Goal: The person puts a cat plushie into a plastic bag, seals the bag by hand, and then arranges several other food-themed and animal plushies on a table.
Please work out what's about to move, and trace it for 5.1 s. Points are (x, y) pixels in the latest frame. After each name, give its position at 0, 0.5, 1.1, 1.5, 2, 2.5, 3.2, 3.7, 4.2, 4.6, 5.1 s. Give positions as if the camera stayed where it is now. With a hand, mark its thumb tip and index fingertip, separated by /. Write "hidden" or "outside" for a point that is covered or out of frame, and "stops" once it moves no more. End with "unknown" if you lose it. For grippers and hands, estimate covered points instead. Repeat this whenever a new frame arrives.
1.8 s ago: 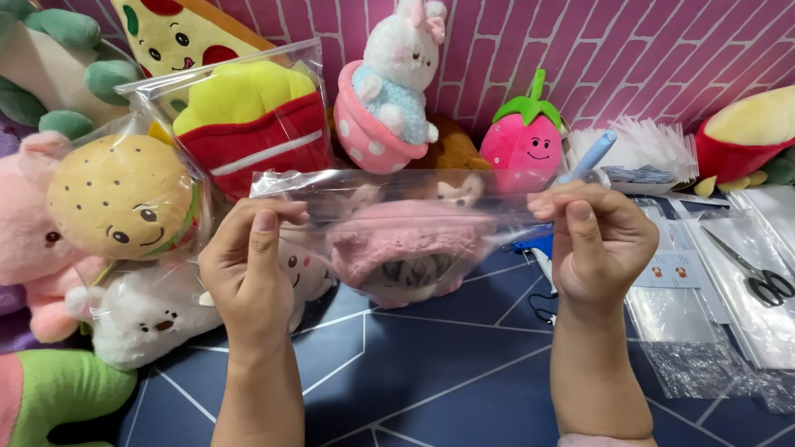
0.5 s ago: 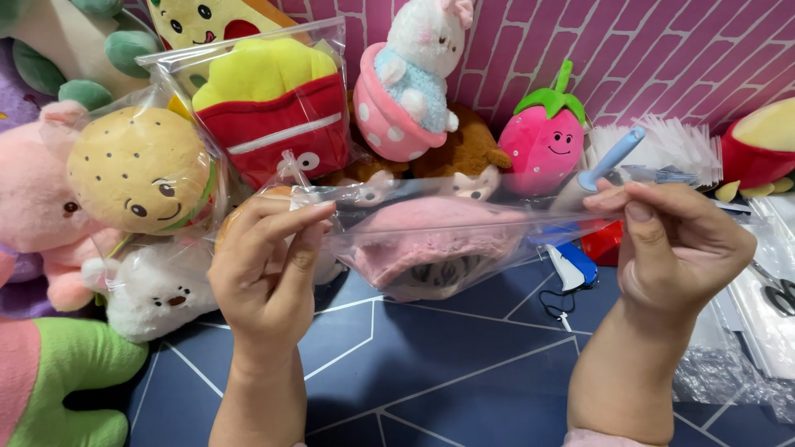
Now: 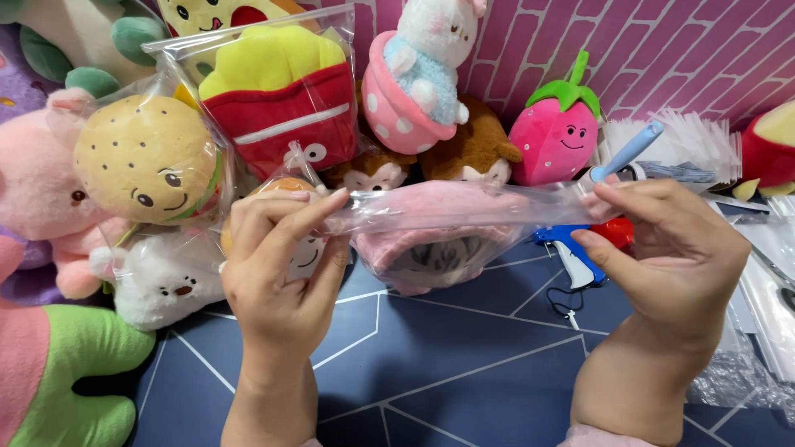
clear plastic bag: (450, 217) (460, 226) (457, 233) (451, 238) (452, 239) (452, 247) (455, 248) (459, 240) (458, 240) (460, 242) (453, 228)
cat plushie in pink hood: (435, 238) (446, 243) (444, 248) (440, 249) (440, 250) (442, 253) (443, 252) stops
left hand: (342, 225)/(337, 195) (327, 230)/(326, 225) (298, 230)/(283, 226) (298, 236)/(276, 241) (301, 237)/(286, 249) (289, 243)/(270, 254) (290, 253)/(288, 263) (291, 241)/(336, 242) (337, 255)/(342, 238) (330, 243)/(334, 240) (301, 226)/(324, 222)
right hand: (571, 232)/(604, 184) (627, 200)/(636, 197) (642, 204)/(662, 212) (641, 214)/(656, 228) (640, 209)/(626, 221) (651, 218)/(643, 222) (656, 223)/(654, 235) (653, 207)/(626, 208) (563, 251)/(583, 208) (600, 237)/(598, 213) (644, 185)/(630, 192)

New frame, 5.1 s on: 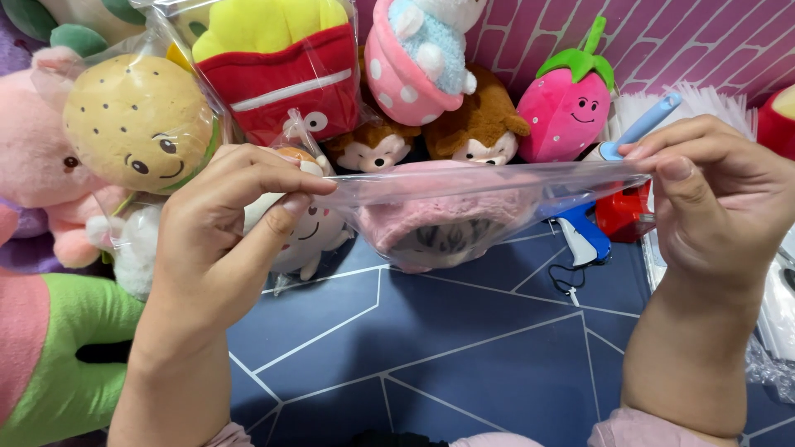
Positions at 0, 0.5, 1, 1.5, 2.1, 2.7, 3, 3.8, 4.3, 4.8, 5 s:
clear plastic bag: (460, 199) (456, 197) (455, 199) (462, 209) (460, 212) (457, 215) (454, 208) (460, 192) (445, 183) stops
left hand: (302, 192)/(326, 189) (275, 187)/(310, 175) (277, 180)/(304, 176) (295, 196)/(328, 206) (320, 214)/(316, 212) (322, 200)/(319, 195) (316, 188)/(312, 183) (319, 166)/(285, 147) (290, 128)/(268, 133) (292, 135)/(266, 136) (291, 135)/(266, 138)
right hand: (660, 156)/(644, 163) (663, 139)/(633, 164) (661, 154)/(709, 142) (661, 166)/(666, 168) (647, 180)/(640, 177) (610, 219)/(588, 196) (600, 199)/(599, 191) (661, 163)/(646, 154) (698, 199)/(721, 122) (603, 185)/(624, 171) (606, 178)/(630, 169)

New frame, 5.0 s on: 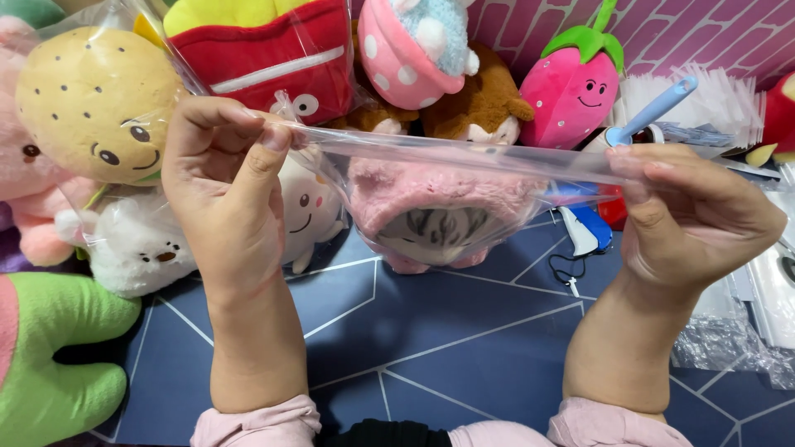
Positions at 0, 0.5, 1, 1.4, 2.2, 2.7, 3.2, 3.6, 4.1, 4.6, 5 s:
clear plastic bag: (450, 181) (453, 187) (453, 194) (455, 203) (453, 203) (454, 205) (450, 204) (453, 203) (452, 208) (458, 228) (458, 238)
cat plushie in pink hood: (441, 211) (444, 214) (446, 216) (447, 223) (443, 227) (446, 226) (442, 226) (445, 227) (445, 223) (449, 228) (449, 230)
left hand: (279, 125)/(250, 127) (280, 140)/(252, 142) (279, 159)/(245, 162) (277, 157)/(248, 159) (278, 172)/(244, 172) (267, 170)/(246, 182) (266, 170)/(240, 182) (273, 176)/(235, 192) (278, 202)/(312, 196) (287, 233)/(319, 230) (291, 244)/(318, 251)
right hand: (624, 172)/(652, 162) (627, 194)/(670, 171) (640, 176)/(654, 172) (669, 195)/(667, 184) (677, 187)/(663, 181) (642, 199)/(647, 172) (634, 186)/(643, 176) (644, 171)/(643, 183) (637, 175)/(610, 179) (627, 201)/(607, 222) (630, 224)/(592, 234)

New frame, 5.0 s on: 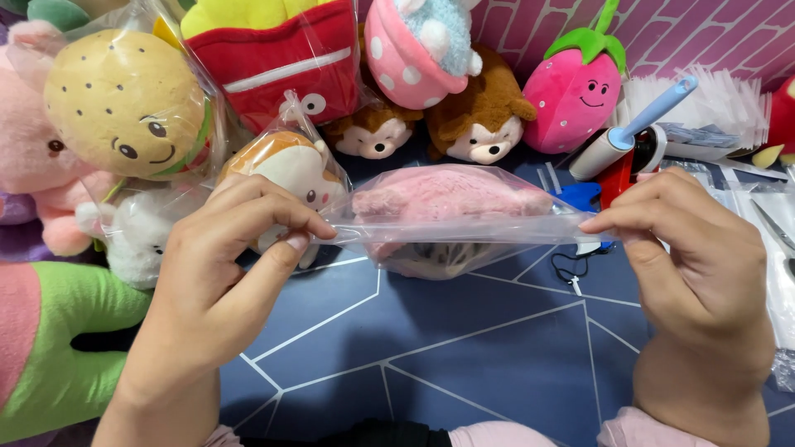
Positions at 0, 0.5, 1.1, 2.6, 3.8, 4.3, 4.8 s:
clear plastic bag: (457, 230) (458, 232) (464, 158) (456, 143) (451, 159) stops
left hand: (297, 233)/(323, 240) (275, 227)/(300, 233) (311, 154)/(372, 104) (289, 84)/(243, 59) (322, 101)/(312, 102) (293, 91)/(300, 63) (297, 94)/(275, 83)
right hand: (626, 217)/(589, 229) (664, 248)/(618, 233) (638, 126)/(703, 104) (675, 79)/(682, 100) (604, 106)/(621, 104) (656, 91)/(666, 87) (673, 92)/(680, 107)

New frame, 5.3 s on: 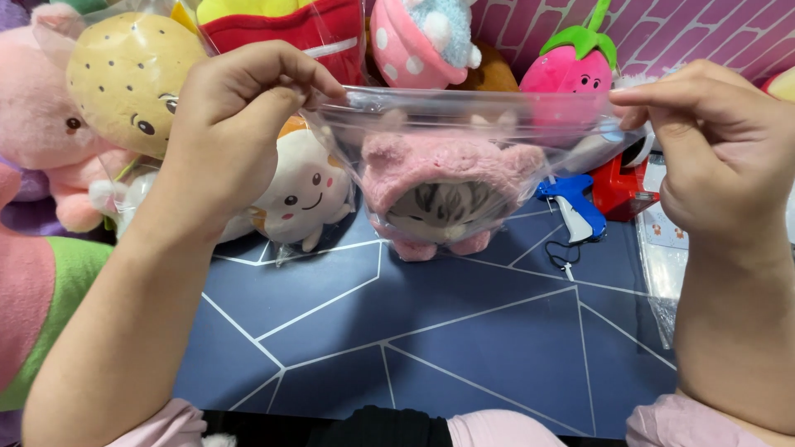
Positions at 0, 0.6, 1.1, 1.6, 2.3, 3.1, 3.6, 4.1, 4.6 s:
clear plastic bag: (455, 144) (450, 168) (450, 164) (450, 152) stops
left hand: (289, 104)/(334, 99) (313, 152)/(346, 139) (327, 121)/(318, 118) (314, 110)/(329, 103) (328, 92)/(321, 74) (311, 101)/(310, 90) (311, 101)/(304, 92) (309, 101)/(299, 90) (310, 101)/(296, 94)
right hand: (653, 92)/(621, 97) (620, 143)/(597, 132) (596, 143)/(585, 130) (607, 117)/(596, 115) (635, 110)/(636, 105) (643, 117)/(659, 123) (632, 114)/(631, 100) (615, 124)/(626, 119) (633, 105)/(641, 106)

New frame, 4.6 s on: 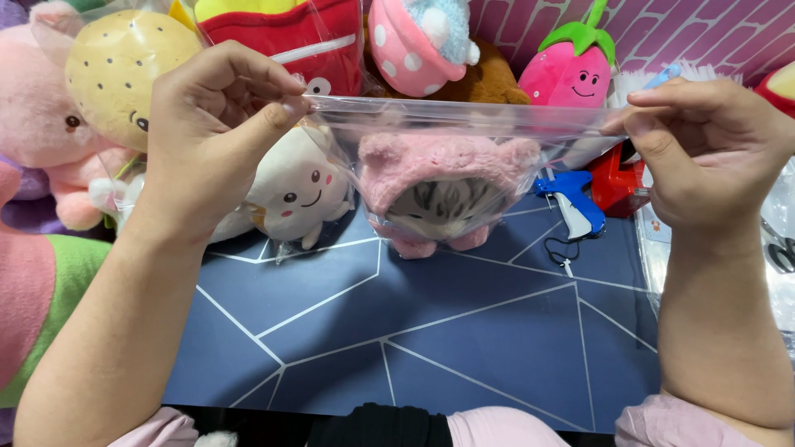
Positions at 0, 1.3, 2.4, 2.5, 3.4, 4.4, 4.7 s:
clear plastic bag: (452, 147) (450, 164) (460, 155) (460, 160) (456, 167) (454, 184) (455, 180)
cat plushie in pink hood: (445, 191) (445, 197) (452, 194) (454, 198) (454, 200) (448, 207) (447, 205)
left hand: (309, 99)/(296, 92) (333, 125)/(324, 120) (319, 110)/(340, 114) (321, 118)/(348, 122) (347, 138)/(347, 135) (313, 147)/(338, 144) (363, 161)/(341, 152)
right hand: (631, 102)/(639, 103) (581, 140)/(589, 139) (641, 116)/(621, 118) (640, 126)/(606, 124) (576, 146)/(577, 142) (617, 158)/(577, 143) (566, 179)/(569, 147)

